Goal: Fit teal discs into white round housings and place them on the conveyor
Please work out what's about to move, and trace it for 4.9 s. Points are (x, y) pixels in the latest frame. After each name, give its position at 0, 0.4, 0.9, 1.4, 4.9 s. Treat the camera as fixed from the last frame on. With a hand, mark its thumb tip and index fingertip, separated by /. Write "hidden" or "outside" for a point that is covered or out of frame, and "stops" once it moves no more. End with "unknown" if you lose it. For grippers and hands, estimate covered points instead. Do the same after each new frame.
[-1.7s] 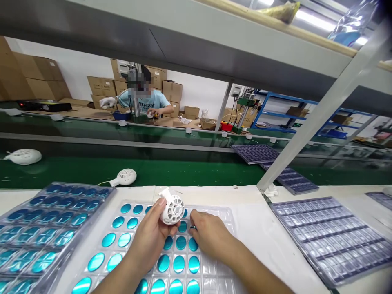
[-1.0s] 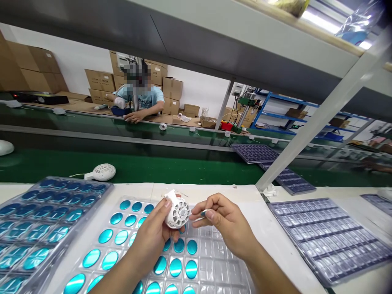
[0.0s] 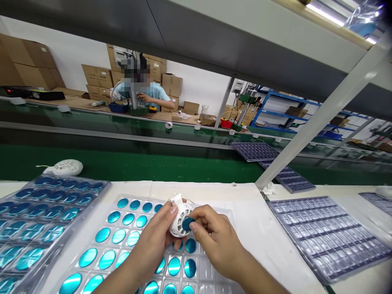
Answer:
white round housing: (181, 220) (184, 228) (188, 236) (185, 236) (74, 186)
teal disc: (188, 224) (184, 237) (185, 246) (182, 247) hidden
clear tray full of teal discs: (32, 229) (32, 229) (32, 229) (32, 229) outside
left hand: (181, 205)/(189, 202) (184, 223)/(185, 207) (186, 240)/(182, 212) unknown
right hand: (193, 227)/(189, 225) (185, 242)/(180, 206) (194, 251)/(179, 210) (175, 263)/(179, 207) unknown

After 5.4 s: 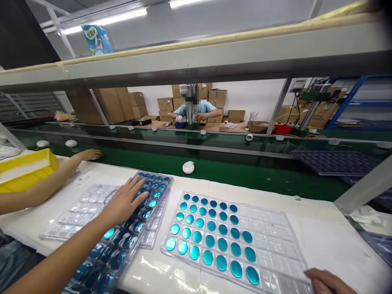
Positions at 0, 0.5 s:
left hand: (147, 196)/(145, 181) (146, 201)/(147, 193)

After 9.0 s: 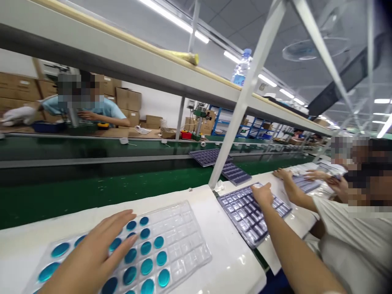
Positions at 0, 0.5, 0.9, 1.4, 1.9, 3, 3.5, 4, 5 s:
white round housing: (258, 186) (120, 238) (114, 237) (121, 242) (121, 246) (114, 253) (125, 248) (126, 246) (100, 172)
teal disc: (159, 243) (159, 243) (159, 249) (145, 249) (143, 251) (133, 264) (139, 254) (137, 256) hidden
left hand: (132, 238)/(134, 219) (120, 229)/(132, 224) (112, 228)/(123, 217) (131, 233)/(140, 221) (135, 236)/(144, 226) (131, 251)/(137, 234) (137, 242)/(143, 228) (138, 243)/(141, 231) (120, 223)/(125, 218)
right hand: (254, 184)/(260, 182) (144, 234)/(154, 203) (160, 251)/(161, 250) (148, 251)/(142, 247) (148, 251)/(148, 252) (130, 272)/(131, 236) (140, 253)/(135, 230) (139, 248)/(134, 230) (256, 186)/(262, 185)

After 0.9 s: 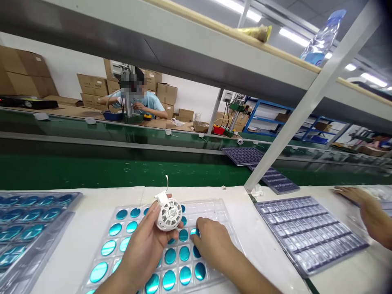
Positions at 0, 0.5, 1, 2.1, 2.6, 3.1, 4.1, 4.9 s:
white round housing: (168, 214) (177, 222) (179, 226) (179, 234) (186, 230) (185, 229) (160, 153) (160, 153)
white round housing: hidden hidden hidden hidden hidden hidden (313, 204) (179, 218)
teal disc: (195, 234) (191, 232) (188, 234) (183, 244) (187, 236) (184, 236) hidden hidden
left hand: (162, 204)/(169, 196) (177, 213)/(183, 204) (181, 217)/(186, 209) (182, 231)/(180, 215) (185, 224)/(185, 211) (184, 225)/(183, 214) (164, 200)/(167, 197) (171, 212)/(180, 207)
right hand: (195, 236)/(196, 235) (192, 235)/(187, 229) (191, 234)/(191, 235) (184, 251)/(177, 216) (190, 237)/(179, 212) (187, 231)/(178, 211) (311, 198)/(320, 198) (198, 234)/(201, 218)

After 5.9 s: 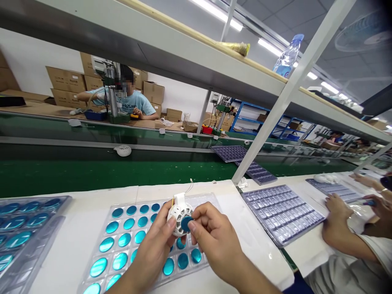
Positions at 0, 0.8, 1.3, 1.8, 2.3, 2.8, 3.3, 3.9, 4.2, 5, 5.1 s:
white round housing: (181, 219) (183, 232) (178, 218) (159, 184) (21, 141) stops
white round housing: hidden hidden (291, 191) (294, 190) (298, 187) (198, 204) (182, 205) (193, 218) (192, 219) (201, 225) (200, 226)
teal disc: (187, 224) (179, 247) (172, 222) hidden hidden hidden hidden hidden hidden hidden hidden
teal disc: (196, 256) (196, 256) (196, 256) (196, 256) (196, 256) (196, 256) (196, 255) (190, 230) (191, 230) (186, 236) (187, 236)
left hand: (176, 213)/(178, 197) (176, 232)/(178, 212) (173, 212)/(175, 206) (150, 197)/(150, 188) (162, 197)/(164, 195) (176, 206)/(186, 210) (172, 206)/(180, 207) (182, 216)/(183, 202) (181, 217)/(181, 205) (183, 232)/(176, 209) (185, 236)/(174, 209)
right hand: (189, 224)/(191, 225) (179, 251)/(177, 212) (165, 234)/(172, 207) (288, 187)/(294, 187) (286, 182)/(303, 185) (193, 237)/(197, 212) (201, 258)/(200, 259) (193, 232)/(190, 229) (194, 234)/(191, 229) (189, 234)/(174, 218) (192, 231)/(176, 219)

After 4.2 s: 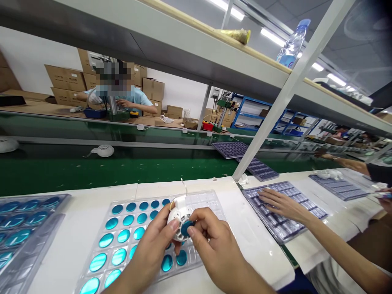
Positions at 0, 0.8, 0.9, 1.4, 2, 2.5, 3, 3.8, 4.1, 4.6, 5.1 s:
white round housing: (181, 222) (190, 230) (189, 231) (161, 196) (80, 143) (80, 143) (80, 143) (80, 143) (80, 143) (80, 143) hidden
white round housing: hidden (275, 194) (275, 194) (275, 194) (256, 192) (147, 197) (155, 200) (164, 205) (169, 209) (166, 215) (169, 207)
teal disc: (187, 229) (182, 236) (183, 236) (153, 191) (125, 156) hidden hidden hidden hidden hidden hidden
teal disc: (176, 200) (176, 200) (176, 200) (176, 200) (176, 200) (176, 202) (182, 204) (173, 215) (168, 224) (165, 229) (156, 211)
left hand: (178, 216)/(180, 203) (179, 231)/(175, 207) (182, 235)/(172, 207) (157, 196)/(161, 192) (164, 199)/(170, 200) (143, 192)/(152, 191) (156, 195)/(163, 192) (170, 207)/(170, 196) (171, 215)/(169, 199) (166, 216)/(165, 202) (166, 204)/(163, 195)
right hand: (192, 232)/(189, 227) (185, 233)/(172, 216) (189, 230)/(173, 218) (238, 191)/(239, 185) (246, 190)/(260, 180) (176, 199)/(177, 200) (181, 201)/(187, 205) (173, 212)/(179, 207) (172, 221)/(163, 204) (159, 242)/(160, 204) (199, 194)/(196, 183)

